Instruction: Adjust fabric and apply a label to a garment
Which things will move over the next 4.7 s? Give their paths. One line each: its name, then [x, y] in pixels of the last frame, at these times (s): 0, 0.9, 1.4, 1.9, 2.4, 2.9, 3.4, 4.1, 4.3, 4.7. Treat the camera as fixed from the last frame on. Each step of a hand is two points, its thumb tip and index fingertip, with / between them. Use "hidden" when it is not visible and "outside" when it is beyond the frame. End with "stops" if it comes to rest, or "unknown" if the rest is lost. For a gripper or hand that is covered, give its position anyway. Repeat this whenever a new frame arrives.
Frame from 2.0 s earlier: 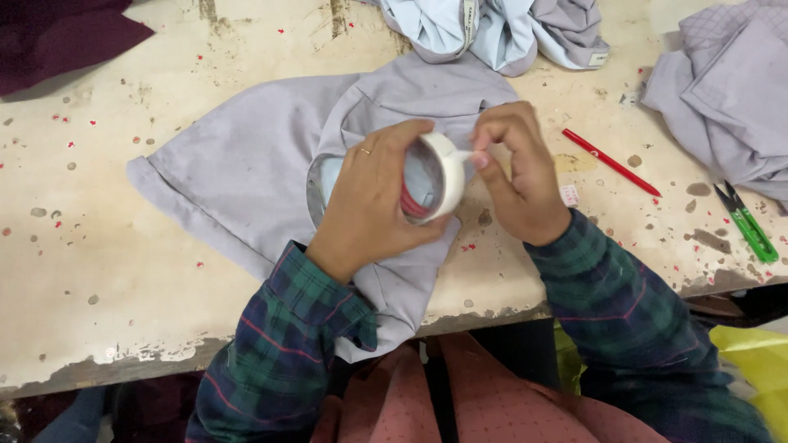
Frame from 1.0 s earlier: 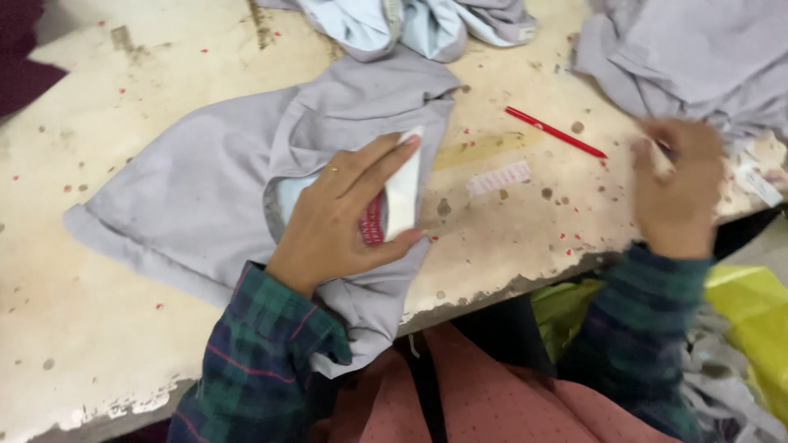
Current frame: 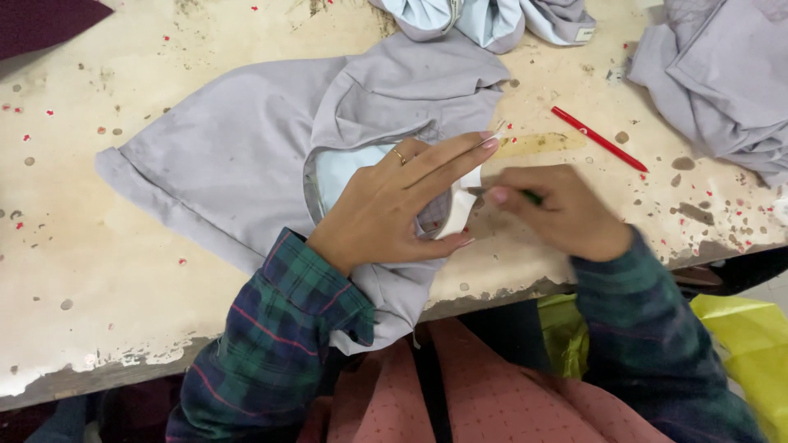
white masking tape roll: [446, 212] [571, 168] [680, 186] stops
white tape strip label: [474, 160] [478, 133] [489, 152] [463, 131] [463, 136] [468, 152] [468, 152] hidden hidden hidden
green thread snips: [511, 193] [700, 214] stops
red pen: [600, 139] [600, 139] [600, 139] [600, 139] [600, 139] [600, 139] [584, 76] [519, 92] [518, 91] [516, 112]
left hand: [472, 229]/[488, 150] [486, 223]/[475, 126] [477, 215]/[496, 144] [446, 180]/[424, 184] [435, 182]/[466, 144] [433, 202]/[464, 177] [439, 203]/[467, 179] [433, 205]/[464, 177] [434, 207]/[466, 173] [435, 198]/[466, 171]
right hand: [494, 196]/[500, 212] [579, 210]/[586, 214] [505, 138]/[497, 117] [461, 116]/[464, 118] [457, 126]/[464, 127] [471, 121]/[491, 103] [589, 100]/[601, 96] [469, 98]/[457, 136] [434, 134]/[485, 145] [445, 138]/[488, 157]

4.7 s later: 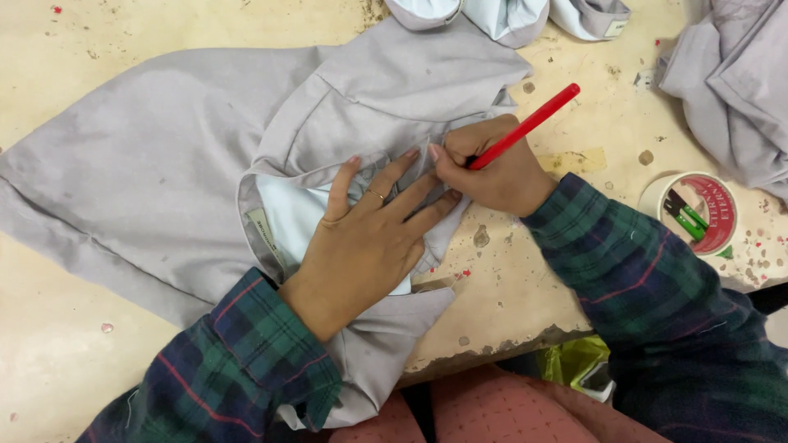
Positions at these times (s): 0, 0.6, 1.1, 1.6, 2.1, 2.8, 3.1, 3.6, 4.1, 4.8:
red pen: [520, 130] [518, 138] [518, 141] [524, 137] [514, 145] [525, 139] [524, 136] [522, 151] [526, 148] [546, 132]
right hand: [429, 147]/[480, 174] [433, 144]/[479, 174] [431, 140]/[476, 174] [438, 132]/[484, 162] [434, 134]/[478, 169] [436, 149]/[484, 177] [437, 144]/[483, 173] [438, 145]/[481, 176] [439, 139]/[481, 173] [449, 145]/[502, 170]

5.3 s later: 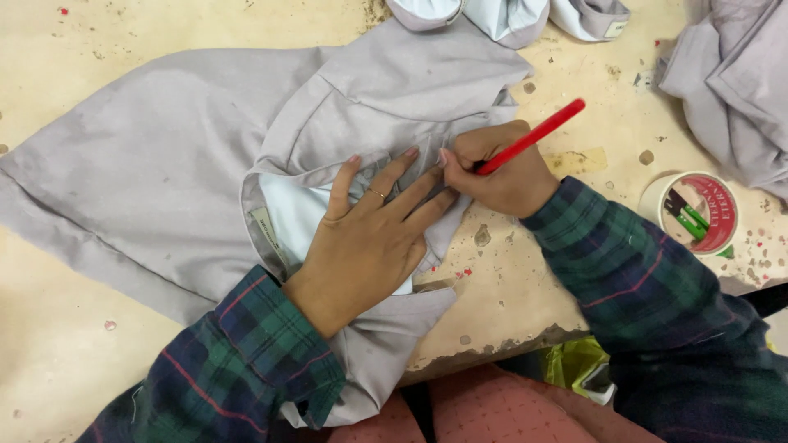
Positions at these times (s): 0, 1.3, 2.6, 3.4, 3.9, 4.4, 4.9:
red pen: [526, 141] [524, 152] [547, 123] [541, 134] [529, 138] [669, 61] [653, 132]
right hand: [440, 151]/[485, 178] [440, 140]/[479, 174] [451, 121]/[495, 157] [446, 144]/[495, 173] [442, 145]/[489, 175] [545, 48]/[557, 80] [485, 132]/[487, 123]

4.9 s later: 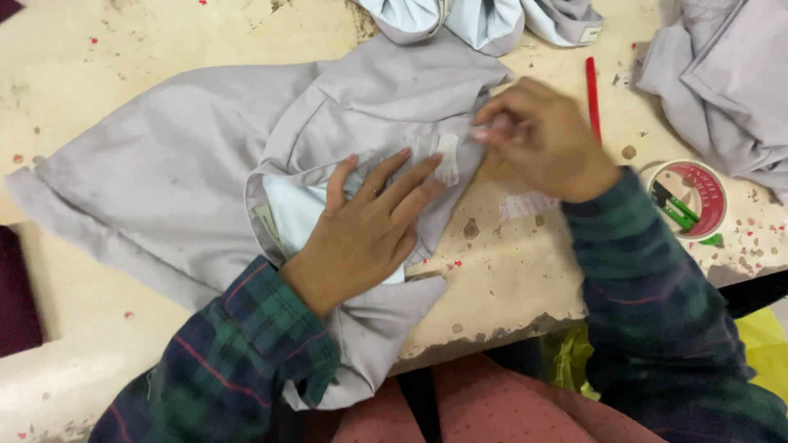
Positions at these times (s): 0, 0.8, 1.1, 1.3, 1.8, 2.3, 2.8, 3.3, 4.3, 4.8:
white tape strip label: [448, 160] [533, 55] [411, 152] [384, 178] [378, 183] [376, 188] [367, 188] [360, 188] [394, 227] [379, 217]
grey garment with light blue lining: [249, 178] [270, 163] [274, 159] [272, 157] [267, 160] [267, 158] [262, 163] [261, 166] [267, 169] [269, 171]
left hand: [407, 219]/[440, 183] [321, 198]/[343, 173] [363, 207]/[381, 166] [367, 193]/[377, 160] [354, 187]/[377, 143] [366, 206]/[376, 144] [353, 182]/[360, 136] [367, 202]/[363, 133] [380, 222]/[387, 167] [383, 230]/[397, 180]
right hand: [475, 134]/[478, 126] [538, 48]/[564, 43] [431, 143]/[419, 151] [402, 178]/[400, 192] [391, 196]/[365, 198] [402, 194]/[389, 194] [404, 193]/[375, 202] [387, 209]/[376, 199] [401, 205]/[398, 215] [409, 191]/[398, 221]

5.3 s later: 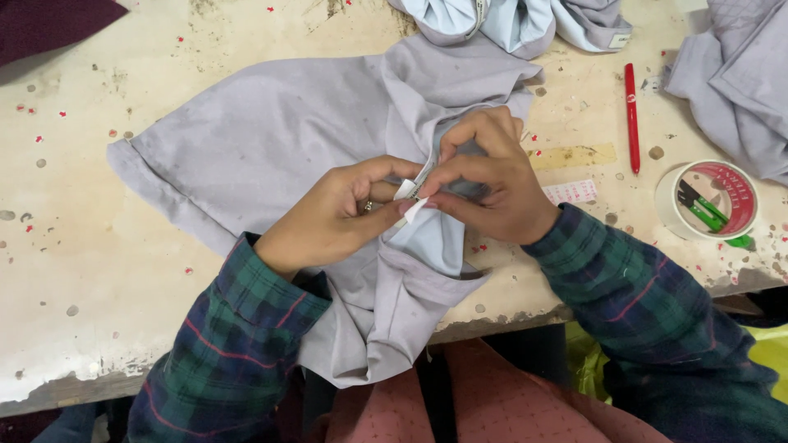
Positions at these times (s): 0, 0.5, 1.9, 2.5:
white tape strip label: [410, 201] [409, 191] [407, 201] [363, 225]
grey garment with light blue lining: [313, 158] [318, 157] [322, 163] [316, 206]
left hand: [414, 207]/[436, 181] [415, 210]/[446, 184] [406, 207]/[426, 155] [360, 366]/[359, 329]
right hand: [423, 193]/[423, 195] [414, 188]/[442, 164] [418, 196]/[431, 133] [515, 97]/[490, 87]

